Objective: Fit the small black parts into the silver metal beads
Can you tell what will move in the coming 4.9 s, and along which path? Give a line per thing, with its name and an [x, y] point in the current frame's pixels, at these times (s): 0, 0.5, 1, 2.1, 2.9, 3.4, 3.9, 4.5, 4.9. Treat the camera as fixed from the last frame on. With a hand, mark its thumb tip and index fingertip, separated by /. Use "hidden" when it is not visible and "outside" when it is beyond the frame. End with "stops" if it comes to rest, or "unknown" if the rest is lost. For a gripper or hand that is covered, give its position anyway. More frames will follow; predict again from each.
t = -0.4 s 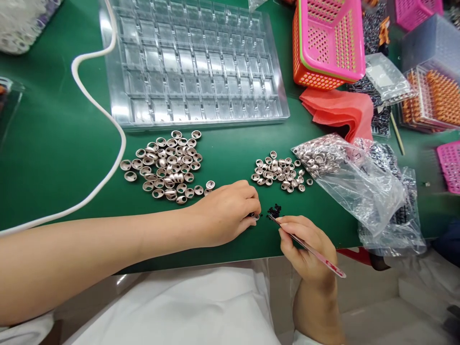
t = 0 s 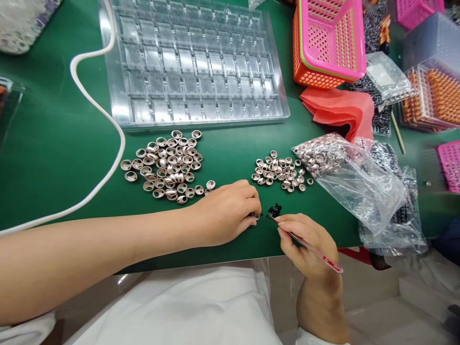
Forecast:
metal tweezers: [306, 244] [308, 236] [297, 249] [292, 255] [298, 261] [318, 232] [334, 248] [302, 245] [300, 241]
right hand: [282, 231]/[279, 229] [283, 227]/[282, 224] [273, 235]/[276, 232] [269, 235]/[272, 232] [276, 240]/[279, 237] [305, 236]/[336, 218] [322, 246]/[310, 227] [281, 235]/[285, 230] [277, 230]/[282, 229]

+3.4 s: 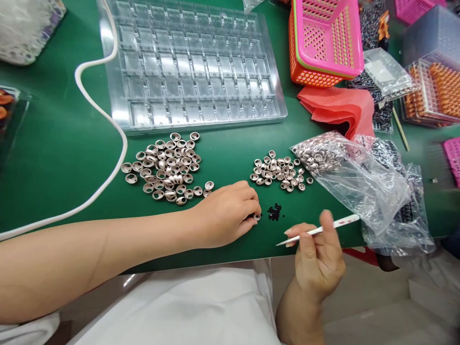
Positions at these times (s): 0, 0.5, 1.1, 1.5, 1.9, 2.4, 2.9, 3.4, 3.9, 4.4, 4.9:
metal tweezers: [318, 231] [333, 248] [301, 244] [299, 241] [299, 239] [300, 237] [298, 243] [294, 243] [292, 244] [298, 246] [297, 242]
right hand: [305, 236]/[336, 217] [322, 246]/[309, 227] [280, 235]/[284, 230] [277, 230]/[281, 229] [278, 227]/[281, 227] [278, 224]/[282, 225] [272, 227]/[278, 226] [270, 224]/[272, 224] [270, 226]/[272, 226] [275, 230]/[280, 230] [273, 227]/[277, 227]

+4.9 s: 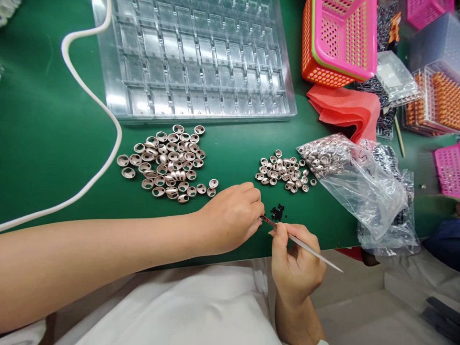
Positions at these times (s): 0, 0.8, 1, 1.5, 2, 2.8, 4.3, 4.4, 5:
metal tweezers: [302, 244] [302, 241] [303, 241] [303, 241] [303, 244] [299, 248] [284, 280] [282, 282] [283, 295]
silver metal bead: [261, 218] [260, 217] [261, 217] [261, 218] [261, 217] [262, 218] [274, 248] [275, 250] [276, 254]
left hand: [259, 218]/[256, 219] [259, 217]/[257, 218] [259, 217]/[258, 218] [259, 217]/[257, 218] [260, 217]/[257, 218] [260, 215]/[256, 218] [272, 254]/[278, 255] [273, 255]/[280, 256] [274, 255]/[279, 263]
right hand: [277, 228]/[282, 228] [281, 228]/[287, 230] [282, 228]/[287, 231] [281, 228]/[287, 230] [277, 229]/[284, 230] [275, 227]/[277, 230] [278, 257]/[275, 252] [281, 261]/[275, 254] [285, 279]/[271, 262]

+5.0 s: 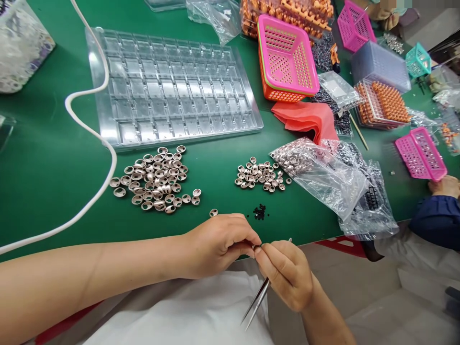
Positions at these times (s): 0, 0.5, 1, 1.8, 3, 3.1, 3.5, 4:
metal tweezers: [266, 284] [266, 275] [270, 261] [295, 230] [306, 230] [303, 230] [293, 240] [287, 241]
silver metal bead: [257, 247] [256, 243] [256, 230] [252, 221] [249, 215] stops
small black part: hidden hidden [256, 229] [252, 220] [249, 215] stops
left hand: [254, 247]/[259, 253] [256, 245]/[260, 246] [255, 233]/[258, 232] [250, 224]/[252, 221] [246, 218]/[250, 216] stops
right hand: [268, 270]/[254, 256] [269, 262]/[254, 251] [263, 238]/[261, 233] [284, 231]/[290, 213] [295, 232]/[283, 222] [287, 228]/[280, 221] [270, 230]/[275, 226] [264, 231]/[268, 225]

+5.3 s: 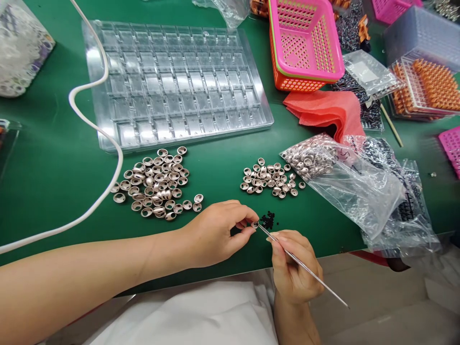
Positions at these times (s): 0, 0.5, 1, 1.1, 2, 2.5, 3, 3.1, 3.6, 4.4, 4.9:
metal tweezers: [302, 265] [312, 265] [314, 265] [314, 265] [299, 273] [297, 274] [296, 271] [297, 272] [299, 273] [300, 273] [325, 275]
right hand: [275, 245]/[280, 243] [284, 245]/[292, 245] [286, 245]/[292, 244] [286, 245]/[293, 244] [274, 248]/[280, 248] [272, 247]/[277, 246] [271, 247]/[275, 244] [271, 247]/[276, 245] [273, 248]/[278, 247] [275, 249]/[280, 248] [310, 264]/[303, 255]

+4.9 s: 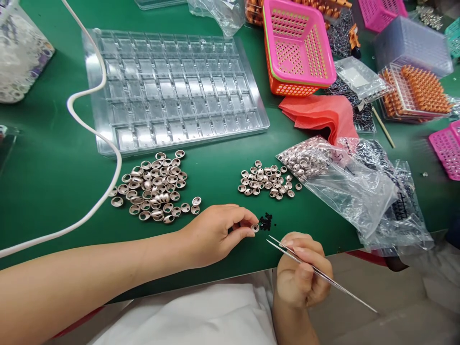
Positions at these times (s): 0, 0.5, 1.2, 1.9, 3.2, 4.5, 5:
metal tweezers: [321, 274] [293, 280] [277, 261] [277, 275] [275, 287] [278, 285] [275, 290]
silver metal bead: [256, 228] [256, 231] [257, 241] [259, 249] [258, 257] stops
left hand: [251, 228]/[256, 229] [251, 229]/[257, 230] [254, 240]/[259, 241] [257, 249]/[262, 253] [256, 254]/[265, 262] stops
right hand: [307, 263]/[299, 254] [281, 250]/[275, 242] [271, 257]/[256, 246] [276, 275]/[257, 257] [276, 285]/[254, 268] [278, 282]/[258, 262] [276, 283]/[256, 265]

